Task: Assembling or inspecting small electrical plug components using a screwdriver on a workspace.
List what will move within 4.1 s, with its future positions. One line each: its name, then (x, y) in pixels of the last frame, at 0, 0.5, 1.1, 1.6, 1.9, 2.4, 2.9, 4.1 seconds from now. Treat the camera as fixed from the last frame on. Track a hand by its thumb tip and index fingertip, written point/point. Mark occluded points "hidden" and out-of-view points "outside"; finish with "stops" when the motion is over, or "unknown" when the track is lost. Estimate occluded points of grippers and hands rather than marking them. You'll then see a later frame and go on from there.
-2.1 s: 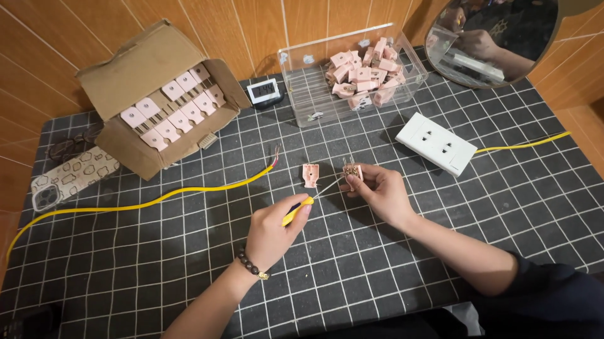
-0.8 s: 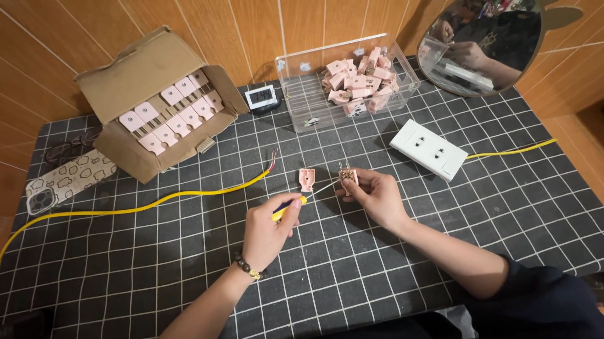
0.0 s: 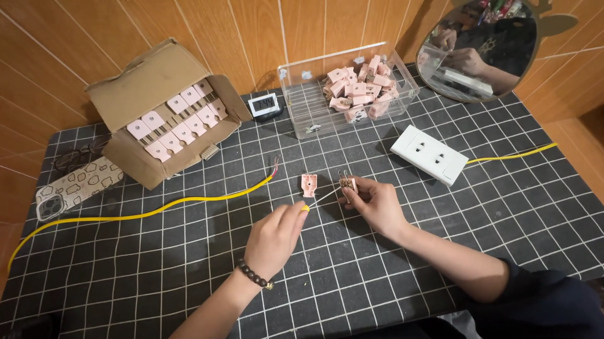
yellow-handled screwdriver: (305, 208) (303, 207) (304, 206) (311, 210) (308, 210) (306, 199) (268, 189) (268, 189)
pink plug body with prongs: (347, 186) (345, 190) (353, 182) (352, 184) (351, 185) (351, 184) (357, 181) (337, 211)
pink plug cover half: (309, 185) (309, 185) (309, 185) (309, 185) (309, 185) (309, 185) (309, 185) (321, 222)
left hand: (307, 215)/(307, 201) (308, 211)/(305, 200) (304, 211)/(306, 199) (307, 217)/(312, 207) (307, 217)/(310, 205) (298, 206)/(305, 199) (303, 208)/(306, 190) (326, 233)/(324, 208)
right hand: (342, 189)/(341, 176) (339, 194)/(337, 183) (348, 183)/(344, 175) (347, 186)/(346, 174) (344, 188)/(344, 176) (346, 187)/(345, 177) (353, 179)/(349, 176) (333, 207)/(328, 209)

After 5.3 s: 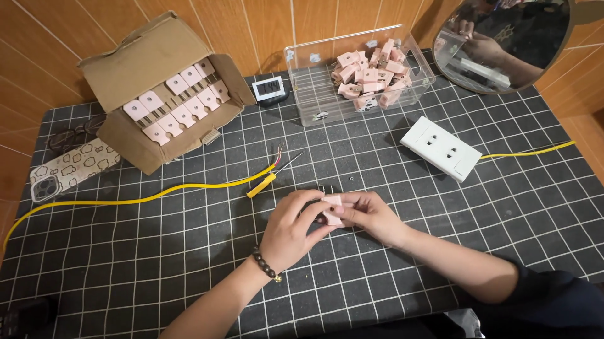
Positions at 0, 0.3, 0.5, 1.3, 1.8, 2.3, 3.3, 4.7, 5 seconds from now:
pink plug body with prongs: (333, 209) (334, 208) (334, 209) (369, 170) (355, 177) (344, 184) (347, 177) (316, 192) (318, 194)
pink plug cover half: (331, 209) (333, 207) (333, 208) (369, 170) (355, 177) (344, 184) (347, 177) (316, 192) (318, 194)
left hand: (333, 222)/(330, 204) (332, 223)/(332, 207) (331, 222)/(332, 206) (320, 210)/(326, 191) (315, 207)/(322, 199) (314, 205)/(316, 205) (306, 231)/(310, 222) (319, 198)/(315, 184) (318, 199)/(314, 187)
right hand: (335, 206)/(321, 198) (331, 215)/(323, 199) (329, 212)/(322, 199) (368, 168)/(361, 160) (355, 176)/(347, 176) (340, 194)/(339, 182) (342, 186)/(342, 177) (350, 194)/(346, 175) (363, 176)/(360, 168)

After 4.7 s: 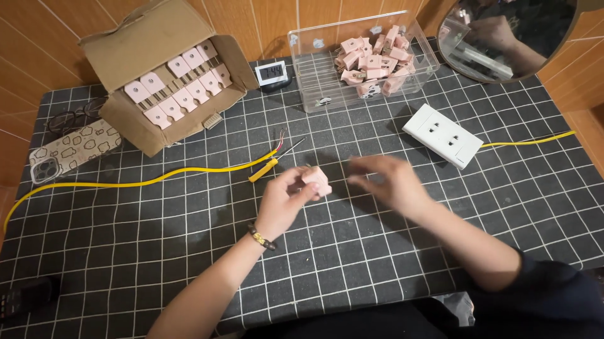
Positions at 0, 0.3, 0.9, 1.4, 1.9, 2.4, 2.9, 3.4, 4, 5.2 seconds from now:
yellow-handled screwdriver: (273, 163) (273, 163) (273, 163) (273, 163) (273, 163) (291, 161) (311, 185) (309, 182) stops
pink plug body with prongs: (317, 181) (318, 183) (327, 192) (332, 200) (337, 185) (360, 153) (359, 155) (358, 155) (356, 156) (353, 159)
pink plug cover half: (317, 181) (318, 183) (327, 192) (332, 200) (337, 185) (360, 153) (359, 155) (356, 156) (354, 157) (351, 159)
tiny metal nut: hidden (354, 165) (342, 173) hidden hidden hidden hidden hidden hidden hidden
left hand: (320, 187)/(316, 173) (318, 188)/(315, 176) (328, 198)/(324, 184) (333, 204)/(332, 193) (306, 179)/(302, 168) (282, 169)/(289, 159) (312, 190)/(311, 180) (314, 188)/(316, 180) (307, 184)/(309, 175) (306, 187)/(309, 177)
right hand: (351, 183)/(347, 164) (364, 166)/(360, 158) (343, 175)/(344, 172) (336, 193)/(332, 201) (337, 195)/(337, 188) (356, 161)/(356, 154) (356, 164)/(357, 156) (352, 170)/(361, 158) (352, 171)/(359, 159) (349, 172)/(356, 162)

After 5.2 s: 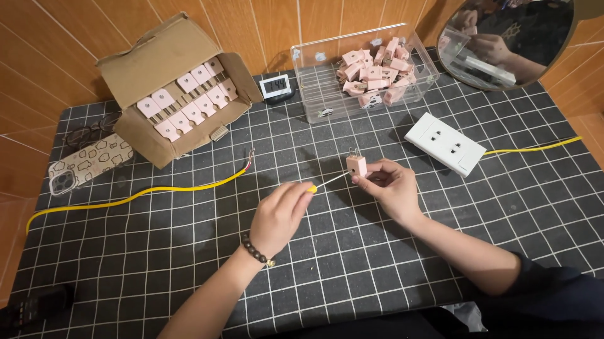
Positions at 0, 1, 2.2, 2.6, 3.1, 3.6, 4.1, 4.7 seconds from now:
yellow-handled screwdriver: (311, 189) (313, 190) (317, 193) (321, 201) (317, 201) (322, 202) (319, 200) (326, 197)
pink plug cover half: (355, 168) (358, 165) (358, 168) (363, 169) (355, 171) (350, 178) (359, 164) (366, 162)
left hand: (310, 195)/(313, 185) (313, 196)/(315, 184) (317, 198)/(320, 184) (318, 198)/(334, 198) (326, 202)/(326, 194) (322, 209)/(326, 205) (326, 208)/(325, 187) (324, 200)/(335, 197)

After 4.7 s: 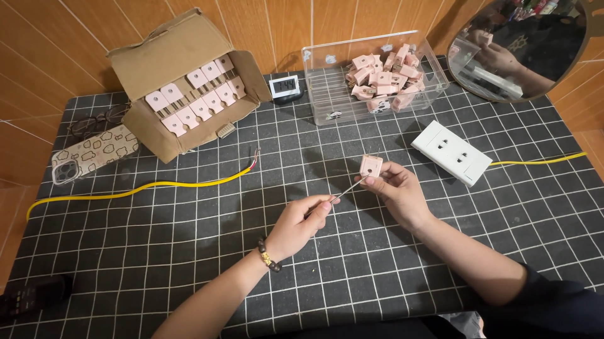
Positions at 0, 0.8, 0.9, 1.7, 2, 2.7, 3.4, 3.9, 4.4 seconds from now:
yellow-handled screwdriver: (330, 202) (323, 201) (323, 202) (321, 208) (325, 202) (308, 186) stops
pink plug body with prongs: (371, 168) (362, 173) (361, 172) (359, 175) (357, 177) (365, 165) (334, 203) (324, 205) (268, 159)
pink plug cover half: (371, 168) (361, 174) (360, 173) (357, 176) (356, 178) (363, 166) (334, 203) (324, 205) hidden
left hand: (327, 205)/(338, 201) (328, 208)/(331, 199) (326, 209)/(328, 195) (328, 212)/(337, 203) (322, 210)/(329, 195) (309, 200)/(307, 195) (334, 212)/(332, 203) (323, 212)/(320, 201) (207, 118)/(194, 107)
right hand: (364, 178)/(367, 172) (359, 186)/(369, 174) (359, 186)/(367, 174) (358, 190)/(365, 180) (356, 191)/(362, 182) (361, 177)/(368, 169) (341, 213)/(339, 191) (351, 195)/(350, 184) (351, 196)/(347, 192)

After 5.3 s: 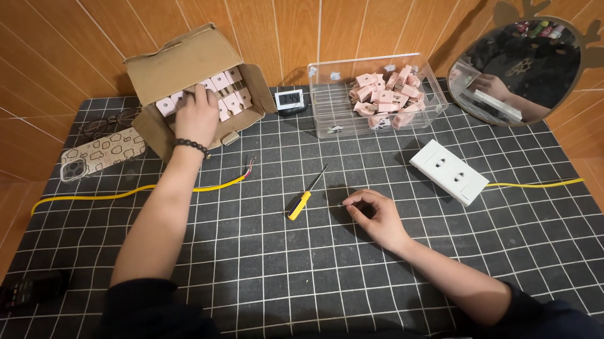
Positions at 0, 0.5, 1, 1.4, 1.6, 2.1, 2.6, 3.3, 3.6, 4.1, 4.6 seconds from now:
yellow-handled screwdriver: (306, 196) (306, 196) (306, 196) (306, 196) (306, 196) (306, 196) (299, 194) (289, 191) (253, 183) stops
pink plug body with prongs: (192, 90) (190, 93) (190, 92) (347, 221) (347, 221) (347, 221) (347, 221) (347, 221) (347, 221) (347, 221) hidden
cardboard box of pink plugs: (198, 95) (198, 95) (198, 95) (198, 95) (198, 95) (144, 118) (360, 235) (367, 243) (356, 233) (343, 214) (346, 223)
left hand: (206, 98)/(205, 96) (204, 106)/(201, 105) (202, 108)/(201, 98) (160, 96)/(137, 71) (149, 107)/(141, 119) (64, 128)/(62, 168) (280, 200)/(272, 218) (290, 209)/(289, 202) (260, 197)/(258, 188) (288, 198)/(294, 179) (280, 210)/(291, 197)
right hand: (349, 207)/(345, 203) (348, 207)/(343, 205) (348, 207)/(343, 205) (347, 208)/(343, 205) (347, 208)/(342, 206) (347, 209)/(342, 205) (421, 211)/(402, 181) (423, 232)/(419, 217) (408, 216)/(399, 209) (384, 178)/(381, 174) (405, 206)/(399, 188)

